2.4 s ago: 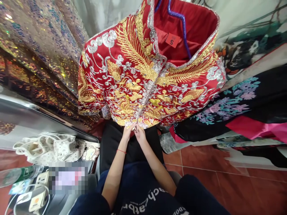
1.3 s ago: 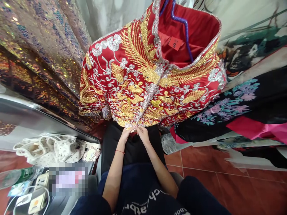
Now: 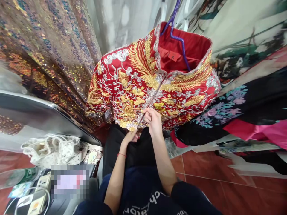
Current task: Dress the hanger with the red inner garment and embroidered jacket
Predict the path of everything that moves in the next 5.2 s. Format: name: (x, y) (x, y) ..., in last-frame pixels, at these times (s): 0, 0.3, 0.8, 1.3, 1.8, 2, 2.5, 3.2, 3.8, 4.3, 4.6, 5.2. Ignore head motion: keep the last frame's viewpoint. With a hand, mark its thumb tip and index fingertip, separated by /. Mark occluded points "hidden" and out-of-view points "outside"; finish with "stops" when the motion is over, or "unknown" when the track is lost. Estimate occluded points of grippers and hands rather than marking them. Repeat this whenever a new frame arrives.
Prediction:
red and gold embroidered jacket: (150, 90) (148, 89) (152, 91) (150, 94) (154, 98) (152, 98) (146, 96) (140, 95) (146, 96) (146, 97) (142, 92) (146, 92)
red inner garment with drawstring: hidden hidden hidden hidden (144, 143) (144, 143) (139, 142) (135, 127) (146, 130) hidden hidden hidden
purple wire hanger: (172, 33) (172, 33) (172, 33) (172, 33) (172, 33) (172, 33) (167, 25) (160, 33) (162, 27) (165, 27) (165, 23) (167, 22)
left hand: (141, 129)/(138, 134) (142, 118)/(141, 121) (148, 120)/(148, 121) (149, 109)/(147, 109) (153, 69)/(149, 57) (129, 58)/(125, 53) (112, 49)/(107, 63) (103, 56)/(98, 72) (98, 61)/(104, 75) (101, 64)/(106, 78) (102, 65)/(106, 79) (102, 67)/(107, 80)
right hand: (147, 109)/(144, 113) (145, 114)/(144, 120) (155, 102)/(147, 105) (162, 84)/(152, 91) (170, 86)/(168, 96) (210, 80)/(212, 71) (196, 59)/(190, 64) (178, 63)/(179, 73) (185, 66)/(182, 76) (183, 85)/(179, 86) (146, 86)/(148, 89) (151, 85)/(146, 89)

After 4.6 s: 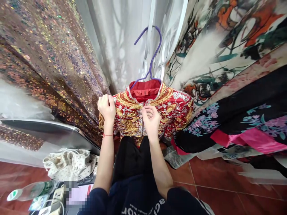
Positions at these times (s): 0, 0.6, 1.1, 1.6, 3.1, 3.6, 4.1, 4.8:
red and gold embroidered jacket: (140, 112) (143, 113) (145, 112) (144, 112) (151, 115) (154, 115) (172, 126) (173, 136)
left hand: (109, 96)/(112, 104) (110, 98)/(113, 105) (127, 112)/(118, 107) (141, 130)/(139, 137) (108, 94)/(104, 84) (103, 89)/(100, 85) (168, 122)/(172, 105) (160, 137)/(158, 122)
right hand: (142, 109)/(144, 110) (146, 108)/(143, 110) (144, 124)/(145, 129) (143, 135)/(145, 140) (160, 94)/(160, 93) (161, 93)/(160, 97) (171, 105)/(168, 108) (187, 125)/(183, 131)

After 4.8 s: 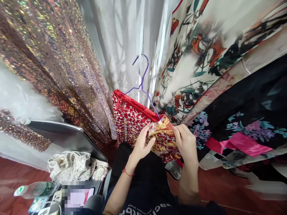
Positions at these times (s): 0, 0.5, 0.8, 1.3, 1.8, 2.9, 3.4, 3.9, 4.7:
red and gold embroidered jacket: (164, 137) (206, 160) (169, 158) (169, 147) (161, 172) (139, 180) (142, 177) (152, 180) (141, 148)
left hand: (153, 138)/(151, 125) (162, 140)/(161, 124) (153, 134)/(154, 125) (151, 147)/(151, 148) (143, 165)/(140, 164) unknown
right hand: (174, 127)/(172, 132) (245, 155)/(240, 177) (172, 144)/(169, 152) (148, 140)/(148, 140) (173, 115)/(168, 116) (173, 121)/(175, 116) (167, 145)/(169, 150) (191, 167)/(182, 174) (160, 151)/(161, 149)

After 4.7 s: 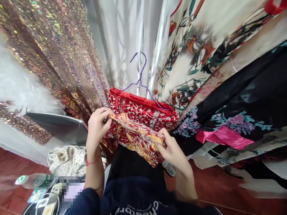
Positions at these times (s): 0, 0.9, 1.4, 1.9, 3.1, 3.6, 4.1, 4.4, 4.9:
red and gold embroidered jacket: (137, 136) (144, 137) (133, 121) (48, 125) (66, 128) stops
red inner garment with drawstring: (141, 110) (141, 110) (141, 110) (141, 110) (137, 116) (141, 117) (141, 116) stops
left hand: (110, 117)/(114, 118) (125, 131)/(143, 116) (106, 109)/(106, 110) (27, 105)/(37, 107) (122, 89)/(124, 89) (120, 112)/(122, 104) (117, 113)/(121, 103) (114, 112)/(121, 102) (115, 111)/(122, 103)
right hand: (155, 142)/(156, 140) (156, 119)/(163, 111) (138, 114)/(140, 103) (62, 129)/(58, 128) (135, 135)/(130, 134) (124, 125)/(124, 123) (122, 125)/(124, 126) (121, 119)/(126, 117) (138, 124)/(139, 135)

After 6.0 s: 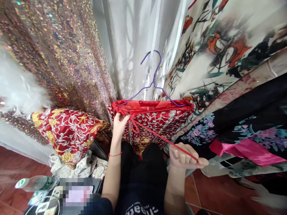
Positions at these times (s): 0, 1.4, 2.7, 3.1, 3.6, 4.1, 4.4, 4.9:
left hand: (130, 114)/(126, 111) (120, 126)/(118, 134) (130, 113)/(129, 111) (128, 105)/(127, 110) (128, 113)/(127, 116) (128, 116)/(130, 118) (128, 115)/(129, 117) (128, 130)/(129, 135)
right hand: (196, 159)/(186, 162) (142, 132)/(141, 132) (178, 136)/(179, 143) (174, 133)/(172, 138) (134, 123)/(129, 115) (129, 110)/(131, 113) (130, 106)/(131, 111) (133, 106)/(134, 112)

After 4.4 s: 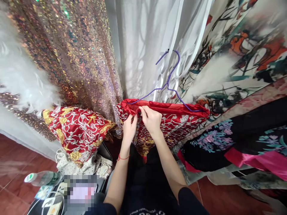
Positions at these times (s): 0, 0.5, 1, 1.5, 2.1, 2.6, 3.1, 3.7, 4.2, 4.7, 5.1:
red inner garment with drawstring: (161, 122) (162, 123) (161, 123) (162, 124) (159, 128) (159, 131) (162, 136) (158, 137) (158, 141) (155, 141) (154, 142)
purple wire hanger: (167, 85) (167, 85) (167, 85) (167, 85) (168, 86) (160, 82) (163, 85) (164, 84) (166, 85) (162, 84) (159, 83)
left hand: (136, 116)/(138, 118) (134, 131)/(135, 136) (134, 128)/(135, 133) (125, 101)/(122, 97) (112, 105)/(114, 103) (124, 113)/(125, 110) (182, 159)/(173, 141) (163, 155)/(169, 153) (180, 162)/(179, 148) (169, 148)/(165, 144) (155, 144)/(153, 143)
right hand: (140, 108)/(140, 112) (144, 108)/(144, 113) (174, 109)/(179, 106) (204, 114)/(200, 114) (210, 120)/(205, 123) (197, 130)/(190, 132) (200, 137)/(193, 138) (189, 143)/(188, 152) (182, 145)/(176, 145) (181, 145)/(176, 145) (184, 144)/(178, 144)

